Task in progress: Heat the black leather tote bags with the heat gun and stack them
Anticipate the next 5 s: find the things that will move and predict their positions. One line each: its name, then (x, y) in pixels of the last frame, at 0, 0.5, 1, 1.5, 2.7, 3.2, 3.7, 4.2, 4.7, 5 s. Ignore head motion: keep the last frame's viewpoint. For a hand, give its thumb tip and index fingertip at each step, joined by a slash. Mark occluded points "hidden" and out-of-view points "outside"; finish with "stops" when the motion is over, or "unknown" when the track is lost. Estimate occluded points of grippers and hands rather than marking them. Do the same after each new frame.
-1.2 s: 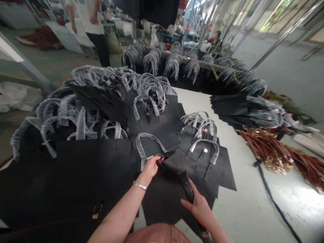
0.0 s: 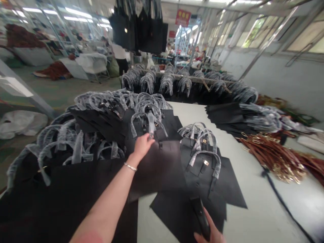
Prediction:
black heat gun nozzle with hose: (200, 217) (213, 214) (199, 208) (195, 197) hidden (182, 187) (189, 182) (187, 194) (189, 200) (222, 221)
black leather tote bag with wrapped handle: (156, 165) (145, 145) stops
black leather tote bag with wrapped handle: (188, 206) (192, 210) (198, 229) (196, 227) stops
left hand: (152, 140)/(150, 137) (182, 185)/(186, 176) (187, 214)/(185, 200) (187, 215)/(184, 201) (186, 214)/(186, 205) (186, 213)/(186, 206) (185, 212)/(186, 205) (175, 182)/(176, 181) (175, 185)/(173, 184) (183, 195)/(187, 194)
right hand: (198, 231)/(201, 206) (208, 220)/(213, 207) (193, 208)/(194, 198) (192, 204)/(195, 195) unknown

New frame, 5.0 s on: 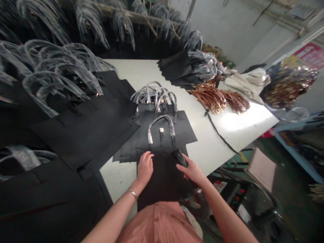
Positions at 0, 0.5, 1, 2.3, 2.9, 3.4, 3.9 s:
black heat gun nozzle with hose: (181, 160) (174, 152) (183, 146) (210, 187) (209, 168) (181, 164) (178, 159)
left hand: (150, 158)/(153, 156) (160, 160)/(159, 152) (160, 160)/(164, 151) (159, 157)/(159, 148) (159, 152)/(158, 148) (157, 129)/(156, 128) (146, 141)/(151, 142)
right hand: (177, 165)/(179, 154) (172, 156)/(174, 148) (179, 148)/(180, 145) (207, 190)/(207, 181) (205, 172)/(208, 165) (179, 171)/(181, 158) (176, 167)/(177, 154)

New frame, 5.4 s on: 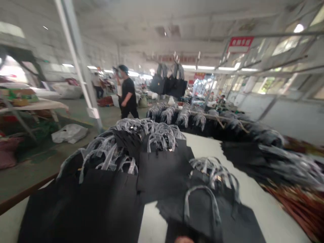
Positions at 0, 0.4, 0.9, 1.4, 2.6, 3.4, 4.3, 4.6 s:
black leather tote bag with wrapped handle: (202, 238) outside outside outside outside outside outside outside
left hand: (191, 213)/(190, 208) outside outside (192, 240)/(197, 227) (203, 196)/(199, 210) outside outside outside
right hand: (200, 233)/(200, 206) outside outside outside unknown

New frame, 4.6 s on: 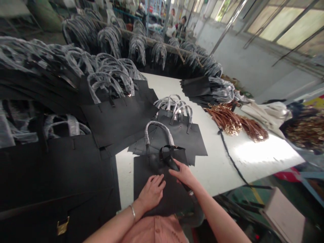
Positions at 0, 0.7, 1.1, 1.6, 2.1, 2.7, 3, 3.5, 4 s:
black heat gun nozzle with hose: (173, 165) (168, 169) (149, 163) (153, 168) (198, 163) (209, 191) (209, 188) (197, 182) (195, 178)
left hand: (163, 190)/(166, 182) (162, 189)/(165, 181) (161, 189)/(164, 184) (161, 189)/(164, 185) (162, 183)/(166, 179) (171, 182)/(174, 175) (169, 156)/(169, 151) (157, 143)/(158, 144) (162, 145)/(159, 140)
right hand: (171, 170)/(171, 160) (166, 175)/(163, 163) (149, 170)/(148, 157) (152, 177)/(149, 164) (194, 168)/(194, 158) (208, 194)/(206, 190) (207, 191)/(209, 185) (193, 186)/(197, 177) (192, 183)/(195, 173)

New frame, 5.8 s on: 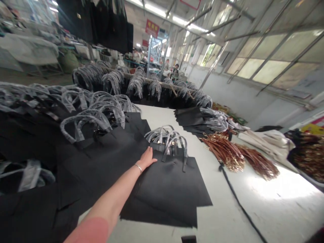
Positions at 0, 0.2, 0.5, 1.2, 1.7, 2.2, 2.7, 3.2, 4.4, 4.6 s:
black heat gun nozzle with hose: hidden hidden hidden (188, 242) (182, 224) (175, 223) (168, 220) (195, 216) outside outside
stack of black leather tote bags: (167, 186) (169, 181) (170, 184) outside outside outside stops
left hand: (157, 160)/(153, 148) (157, 160)/(152, 143) (155, 162)/(151, 149) (159, 210)/(154, 190) (157, 219)/(153, 200) (157, 221)/(153, 201) (158, 235)/(161, 224) (159, 236)/(162, 226) outside outside

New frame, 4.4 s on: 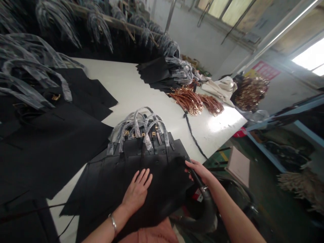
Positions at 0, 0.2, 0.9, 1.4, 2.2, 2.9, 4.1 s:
black heat gun nozzle with hose: (188, 169) (187, 158) (181, 167) (172, 157) (174, 166) (163, 170) (168, 172)
left hand: (145, 187)/(153, 176) (145, 187)/(153, 176) (145, 188)/(152, 177) (153, 142)/(157, 140) (159, 141)/(159, 144) (151, 165)/(152, 162) (154, 174)/(153, 167)
right hand: (185, 161)/(185, 162) (186, 153)/(185, 155) (179, 168)/(176, 162) (171, 162)/(174, 152) (171, 171)/(175, 160) (164, 183)/(163, 168) (166, 180)/(166, 167)

